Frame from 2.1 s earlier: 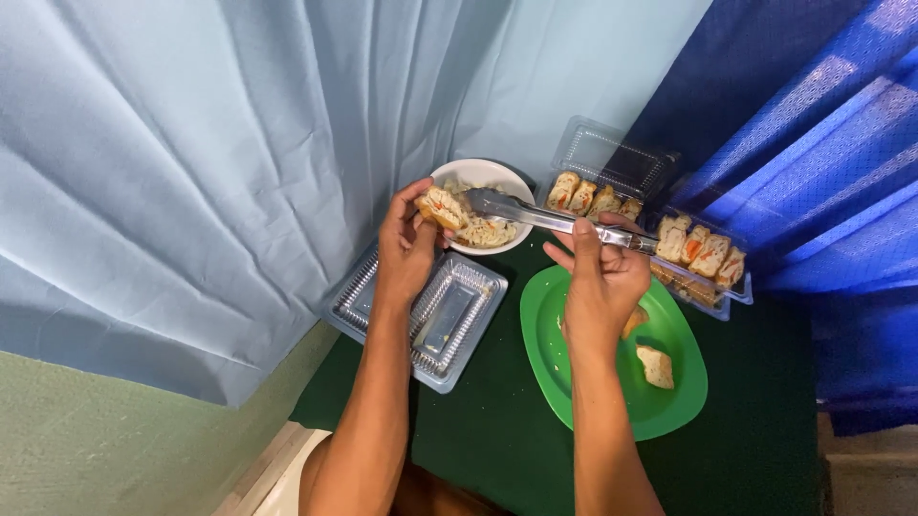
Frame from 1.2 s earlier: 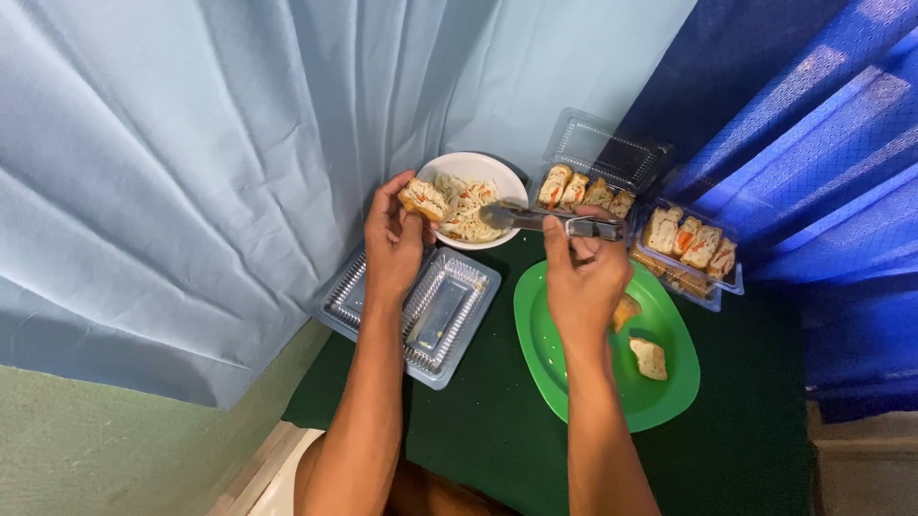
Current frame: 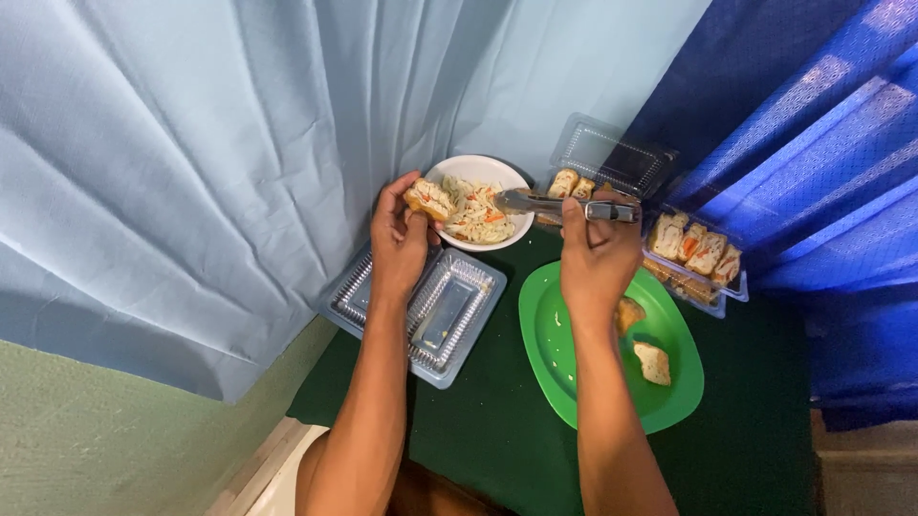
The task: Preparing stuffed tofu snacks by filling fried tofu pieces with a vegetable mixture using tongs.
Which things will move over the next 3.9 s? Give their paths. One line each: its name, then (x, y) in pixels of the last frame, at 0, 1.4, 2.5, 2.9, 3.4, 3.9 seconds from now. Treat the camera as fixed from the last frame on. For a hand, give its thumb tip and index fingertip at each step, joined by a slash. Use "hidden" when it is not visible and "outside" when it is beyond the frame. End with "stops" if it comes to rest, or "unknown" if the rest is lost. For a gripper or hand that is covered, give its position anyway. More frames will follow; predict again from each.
metal tongs: (564, 206) (546, 212) (531, 220) (570, 218) stops
right hand: (571, 203)/(591, 201) (574, 220)/(591, 216) (553, 221)/(572, 215) (583, 220)/(610, 217) (573, 220)/(590, 218) (580, 215)/(604, 219)

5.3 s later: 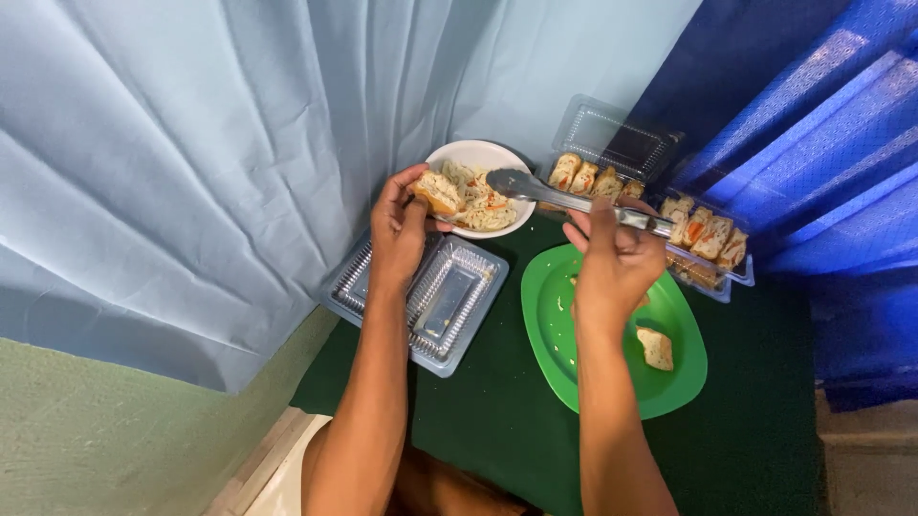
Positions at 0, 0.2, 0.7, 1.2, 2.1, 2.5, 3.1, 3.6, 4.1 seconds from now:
metal tongs: (577, 204) (564, 204) (569, 202) (581, 196) (555, 174) (541, 194) (534, 204) (554, 208) (576, 214)
right hand: (604, 206)/(617, 205) (588, 205)/(599, 205) (574, 199)/(588, 210) (590, 189)/(607, 189) (604, 172)/(614, 176) (572, 188)/(587, 188) (558, 197)/(573, 198) (580, 208)/(592, 208) (583, 210)/(610, 208)

